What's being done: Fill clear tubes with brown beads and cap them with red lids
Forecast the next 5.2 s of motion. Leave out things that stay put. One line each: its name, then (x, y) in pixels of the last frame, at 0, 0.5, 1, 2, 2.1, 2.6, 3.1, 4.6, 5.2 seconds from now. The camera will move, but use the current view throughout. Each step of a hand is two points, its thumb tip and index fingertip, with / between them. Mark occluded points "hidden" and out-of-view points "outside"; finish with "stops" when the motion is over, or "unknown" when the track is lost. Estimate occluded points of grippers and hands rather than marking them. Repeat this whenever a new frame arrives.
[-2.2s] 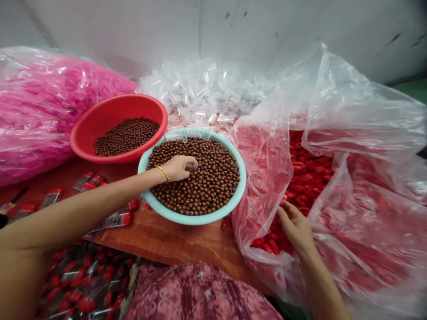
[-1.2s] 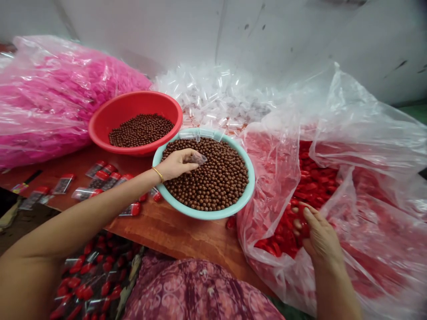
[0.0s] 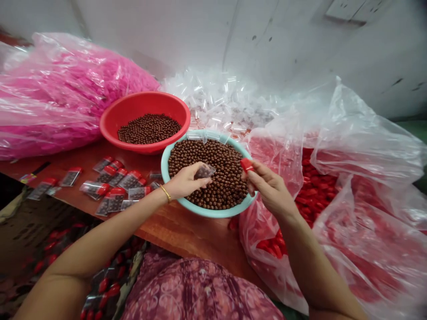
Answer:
clear plastic tube: (206, 171) (205, 173) (200, 174) (203, 185) (203, 187) (133, 174) hidden (136, 184) (136, 184)
red lid: (246, 164) (220, 162) (207, 167) (211, 184) (210, 186) (139, 166) hidden (147, 183) (147, 183)
clear plastic tube: (195, 136) (195, 136) (195, 136) (195, 136) (195, 136) (195, 136) (200, 134) (204, 168) (207, 175)
red lid: hidden hidden hidden hidden hidden hidden hidden (312, 194) (220, 171)
left hand: (213, 181)/(211, 176) (208, 182)/(212, 175) (211, 183)/(207, 178) (205, 195)/(204, 191) (205, 195)/(206, 191) (145, 174)/(139, 171) (199, 138)/(197, 133) (207, 174)/(207, 168) (210, 184)/(213, 176)
right hand: (248, 172)/(243, 164) (223, 168)/(215, 159) (212, 174)/(200, 162) (199, 155)/(187, 147) (196, 160)/(185, 150) (302, 187)/(296, 182) (281, 208)/(281, 202) (319, 200)/(315, 198) (225, 174)/(223, 169)

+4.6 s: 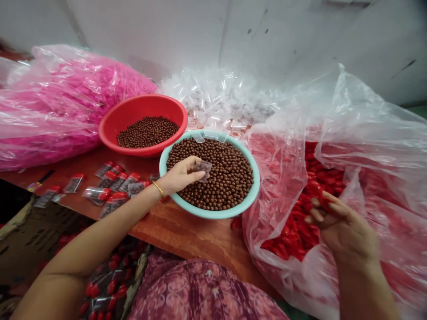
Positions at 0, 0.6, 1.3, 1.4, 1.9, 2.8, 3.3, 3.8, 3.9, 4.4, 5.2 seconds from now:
clear plastic tube: (203, 169) (205, 176) (200, 175) (199, 176) (201, 179) (203, 186) (202, 183) (194, 171) (194, 173) (170, 169) hidden
red lid: (316, 191) (218, 171) (197, 164) (195, 165) (204, 166) (202, 177) (204, 179) (197, 165) (198, 166) (175, 162) hidden
left hand: (205, 175)/(205, 169) (209, 185)/(211, 177) (208, 181)/(211, 172) (207, 180)/(210, 176) (207, 183)/(207, 177) (203, 190)/(203, 190) (208, 189)/(205, 185) (201, 171)/(201, 165) (201, 172)/(198, 155) (181, 165)/(178, 153) (191, 140)/(194, 135)
right hand: (324, 196)/(320, 195) (223, 174)/(221, 170) (202, 167)/(194, 160) (204, 169)/(195, 158) (206, 176)/(196, 171) (205, 184)/(194, 170) (192, 167)/(181, 157) (195, 191)/(194, 161) (191, 189)/(194, 158) (199, 188)/(209, 148) (288, 203)/(291, 198)

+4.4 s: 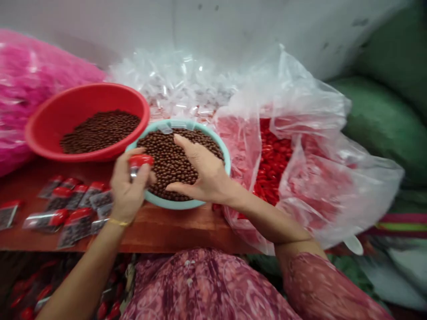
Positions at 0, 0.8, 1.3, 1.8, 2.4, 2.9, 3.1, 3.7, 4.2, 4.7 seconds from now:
clear plastic tube: (165, 130) (166, 129) (166, 151) (174, 150) (183, 154) (180, 156) (181, 166) (180, 168) (181, 174) (184, 179)
red lid: hidden hidden hidden (262, 179) (268, 179) (275, 163) (230, 153) (185, 158) (185, 167) (189, 174)
left hand: (149, 163)/(144, 150) (157, 134)/(160, 128) (165, 144)/(174, 150) (175, 155)/(167, 157) (180, 159)/(187, 156) (187, 164)/(186, 152) (188, 175)/(187, 165) (185, 175)/(185, 167) (187, 178)/(181, 179) (192, 185)/(182, 188)
right hand: (173, 182)/(175, 139) (257, 176)/(259, 172) (263, 179)/(263, 175) (263, 180)/(261, 177) (269, 179)/(268, 176) (270, 167)/(265, 157) (230, 158)/(219, 155) (187, 163)/(175, 161) (186, 174)/(178, 164) (186, 138)/(173, 157)

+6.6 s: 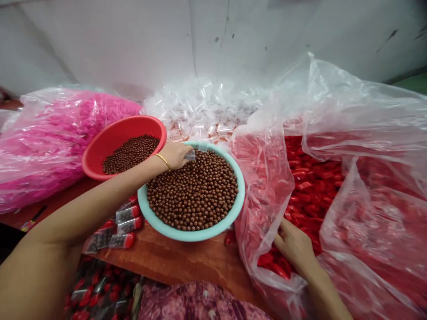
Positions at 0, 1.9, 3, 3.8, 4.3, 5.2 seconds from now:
clear plastic tube: (190, 156) (189, 166) (188, 186) (188, 194) (195, 204) hidden
red lid: hidden hidden (195, 176) (194, 189) (200, 201) hidden
left hand: (190, 161)/(190, 153) (197, 173)/(195, 163) (197, 196)/(198, 188) (196, 201)/(191, 200) (200, 213)/(192, 212) unknown

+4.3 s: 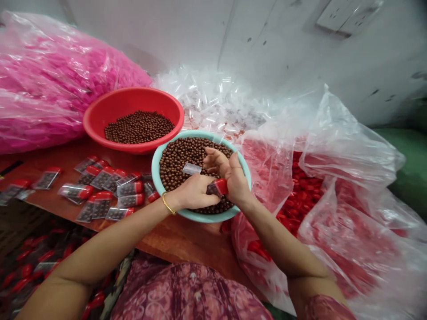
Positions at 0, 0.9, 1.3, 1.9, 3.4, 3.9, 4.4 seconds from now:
clear plastic tube: (192, 169) (192, 169) (192, 169) (190, 163) (194, 155) (191, 150) (208, 162)
right hand: (235, 150)/(202, 150) (290, 213)/(286, 211) (267, 210)/(267, 208) (279, 210)/(280, 210) (270, 211)/(271, 209) (269, 211)/(270, 208) (275, 210)/(277, 209)

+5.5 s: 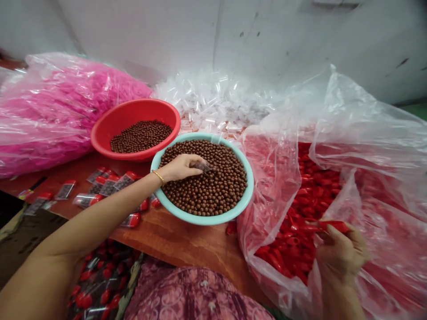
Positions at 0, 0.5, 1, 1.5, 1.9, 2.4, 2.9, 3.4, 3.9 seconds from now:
clear plastic tube: (202, 165) (192, 168) (189, 175) (189, 175) (190, 179) (190, 182) (189, 181) (192, 191) (138, 188)
red lid: hidden (294, 186) (208, 167) (202, 165) (195, 171) (194, 175) (193, 177) (193, 189) (143, 178)
left hand: (202, 173)/(207, 168) (200, 182)/(202, 171) (197, 186)/(199, 175) (198, 184)/(197, 175) (200, 187)/(198, 184) (197, 190)/(193, 188) (197, 191)/(193, 189) (193, 200)/(193, 197) (157, 185)/(152, 183)

